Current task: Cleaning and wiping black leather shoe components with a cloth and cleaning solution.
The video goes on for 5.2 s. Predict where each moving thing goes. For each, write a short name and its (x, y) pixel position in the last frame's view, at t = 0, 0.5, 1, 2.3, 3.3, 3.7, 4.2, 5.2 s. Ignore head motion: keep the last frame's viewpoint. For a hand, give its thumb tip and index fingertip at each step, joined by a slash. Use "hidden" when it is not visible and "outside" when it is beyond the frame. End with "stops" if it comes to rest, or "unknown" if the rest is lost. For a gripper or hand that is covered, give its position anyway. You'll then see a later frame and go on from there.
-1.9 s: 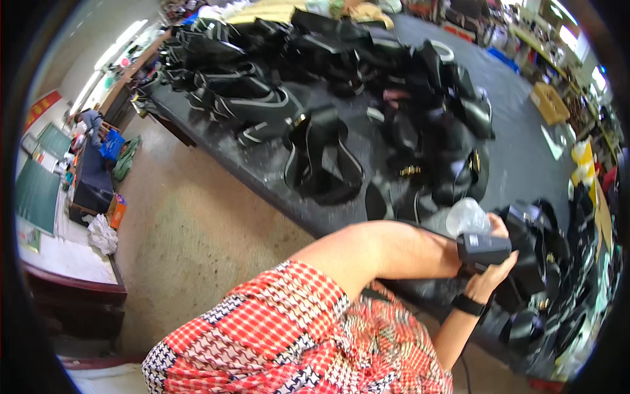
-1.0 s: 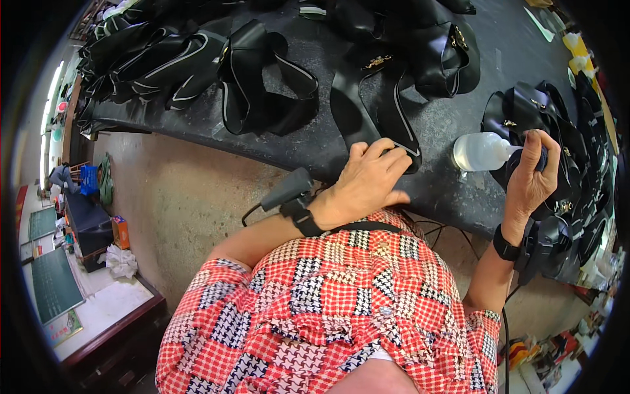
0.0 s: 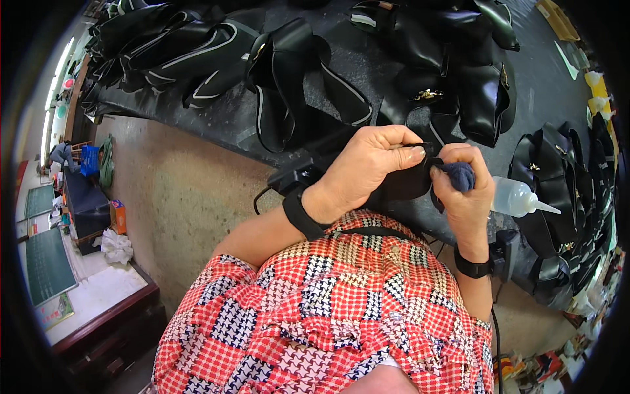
dark blue cloth: (458, 176) (445, 161) (442, 151) (462, 161) (456, 171) (483, 177) (459, 175) (452, 185)
black leather shoe upper with gold buckle: (413, 133) (424, 127) (418, 128) (427, 135) (429, 138) (429, 141) (429, 147) (439, 156)
left hand: (420, 154)/(426, 153) (420, 151)/(427, 148) (426, 155)/(438, 152) (426, 168)/(437, 169) (428, 181)/(436, 180) (425, 181)/(435, 179) (424, 186)/(436, 181) (429, 197)/(441, 197)
right hand: (435, 172)/(445, 162) (435, 150)/(431, 149) (432, 150)/(443, 135) (449, 164)/(461, 145) (439, 164)/(456, 156) (467, 170)/(470, 160) (448, 166)/(459, 163) (441, 180)/(452, 172)

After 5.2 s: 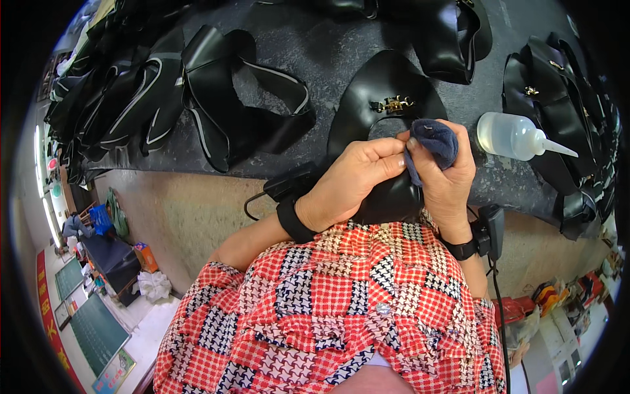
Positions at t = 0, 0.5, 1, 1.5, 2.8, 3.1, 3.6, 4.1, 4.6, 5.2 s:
clear plastic squeeze bottle: (510, 136) (510, 136) (510, 136) (510, 136) (513, 159) (521, 157) (525, 122) (514, 112) stops
dark blue cloth: (433, 142) (543, 215) (596, 169) (562, 150) hidden hidden (604, 165) (581, 127) (416, 161) (431, 152)
black leather shoe upper with gold buckle: (387, 126) (397, 132) (404, 135) (399, 134) (403, 145) (402, 145) (390, 131) (390, 137) (383, 133) (376, 134)
left hand: (407, 165)/(424, 159) (411, 164)/(427, 157) (406, 167)/(417, 161) (409, 164)/(419, 160) (373, 158)/(382, 152) (374, 156)/(386, 151) (384, 146)/(398, 140) (388, 151)/(402, 145) (393, 157)/(409, 153) (376, 156)/(397, 148)
right hand: (418, 140)/(430, 125) (532, 207)/(537, 193) (598, 168)/(612, 163) (548, 133)/(574, 131) (518, 133)/(514, 132) (527, 129)/(521, 136) (595, 139)/(598, 143) (571, 106)/(586, 107) (400, 163)/(411, 137) (414, 149)/(425, 127)

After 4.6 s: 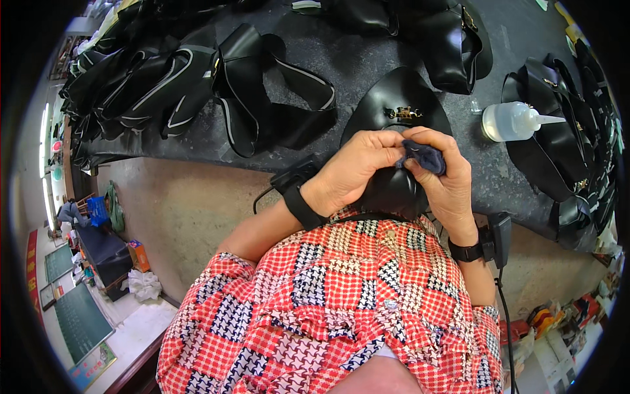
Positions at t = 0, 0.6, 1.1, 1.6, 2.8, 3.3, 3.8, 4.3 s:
dark blue cloth: (424, 157) (437, 149) (434, 144) (421, 152) (424, 165) (445, 167) (414, 152) (543, 214)
black leather shoe upper with gold buckle: (397, 133) (390, 133) (384, 137) (382, 138) (386, 144) (385, 149) (383, 148) (351, 112)
left hand: (404, 154)/(418, 152) (390, 151)/(407, 147) (390, 161)/(408, 153) (386, 165)/(404, 157) (390, 169)/(409, 161) (392, 173)/(412, 167) (384, 181)/(397, 167) (323, 168)/(340, 157)
right hand: (410, 158)/(421, 135) (423, 146)/(433, 128) (422, 133)/(432, 128) (398, 144)/(412, 131) (403, 159)/(417, 149) (425, 161)/(431, 149) (401, 148)/(415, 144) (538, 206)/(539, 202)

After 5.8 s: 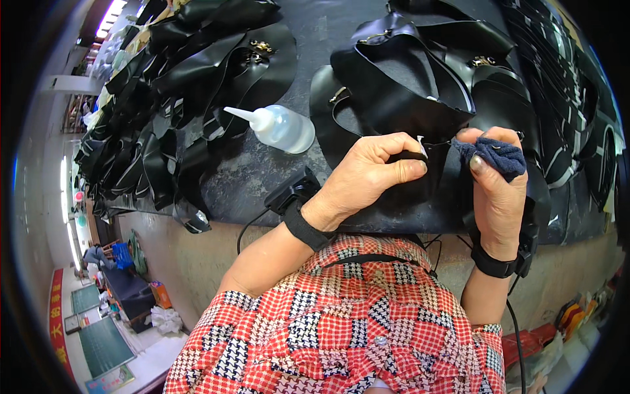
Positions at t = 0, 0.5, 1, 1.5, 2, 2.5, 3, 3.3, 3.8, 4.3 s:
dark blue cloth: (494, 157) (440, 146) (432, 156) (477, 159) (508, 140) (468, 120) (472, 107) (476, 107) (494, 108) (313, 203)
black leather shoe upper with gold buckle: (384, 163) (374, 161) (370, 158) (375, 157) (375, 151) stops
black leather shoe upper with gold buckle: (402, 84) (402, 84) (402, 84) (402, 84) (399, 79) (389, 76) (385, 78) (394, 77) (395, 85) (400, 78)
left hand: (421, 171)/(425, 162) (414, 184)/(419, 177) (404, 172)/(411, 166) (403, 200)/(409, 178) (437, 137)/(435, 130) (426, 112)/(430, 115) (418, 141)/(421, 127) (429, 137)/(426, 125) (439, 140)/(439, 134) (182, 159)/(181, 142)
right hand: (472, 162)/(482, 136) (415, 150)/(427, 135) (414, 161)/(424, 139) (456, 153)/(469, 144) (493, 130)/(499, 125) (454, 115)/(461, 103) (455, 107)/(459, 109) (457, 110)/(459, 107) (478, 103)/(478, 101) (301, 212)/(311, 188)

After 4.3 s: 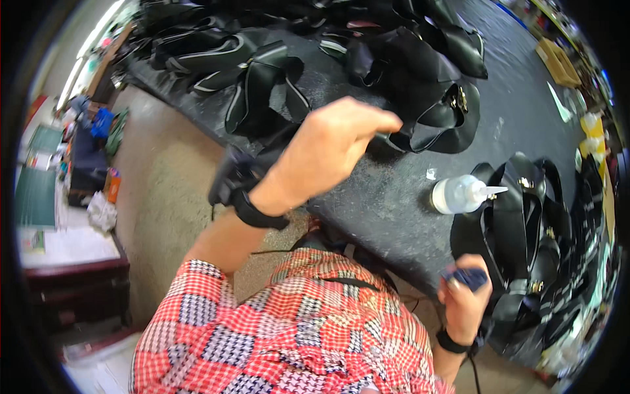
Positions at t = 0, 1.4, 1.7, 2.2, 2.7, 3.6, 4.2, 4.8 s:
dark blue cloth: (468, 279) (450, 154) (465, 153) (455, 154) (452, 148) (452, 156) (444, 155) (464, 159)
black leather shoe upper with gold buckle: (438, 118) (441, 125) (440, 127) (439, 125) (443, 132) stops
left hand: (377, 142)/(398, 130) (415, 148)/(423, 149) (416, 144)/(422, 147) (417, 153)/(427, 150) (416, 130)/(420, 138) (430, 143)/(436, 148) (425, 145)/(431, 150) (422, 144)/(428, 147)
right hand: (457, 280)/(466, 265) (438, 136)/(443, 145) (450, 140)/(456, 141) (444, 141)/(447, 148) (440, 138)/(442, 141) (437, 143)/(446, 146) (434, 145)/(446, 147) (460, 147)/(457, 146)

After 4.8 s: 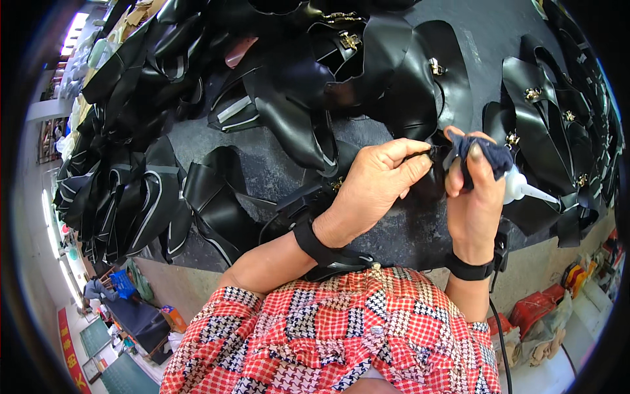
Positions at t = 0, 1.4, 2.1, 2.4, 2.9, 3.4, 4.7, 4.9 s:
dark blue cloth: (484, 157) (458, 153) (455, 162) (462, 148) (447, 163) (480, 165) (452, 163) (457, 148)
black leather shoe upper with gold buckle: (430, 100) (438, 113) (434, 113) (433, 112) (434, 112) (431, 118) stops
left hand: (427, 162)/(431, 151) (430, 174)/(437, 169) (428, 174)/(436, 167) (422, 178)/(428, 168) (418, 168)/(428, 159) (420, 167)/(430, 165) (419, 176)/(428, 169) (423, 181)/(434, 173)
right hand: (474, 146)/(465, 138) (431, 145)/(441, 141) (429, 152)/(438, 145) (450, 145)/(449, 143) (422, 157)/(433, 144) (454, 161)/(460, 138) (422, 156)/(436, 146) (436, 141)/(444, 135)

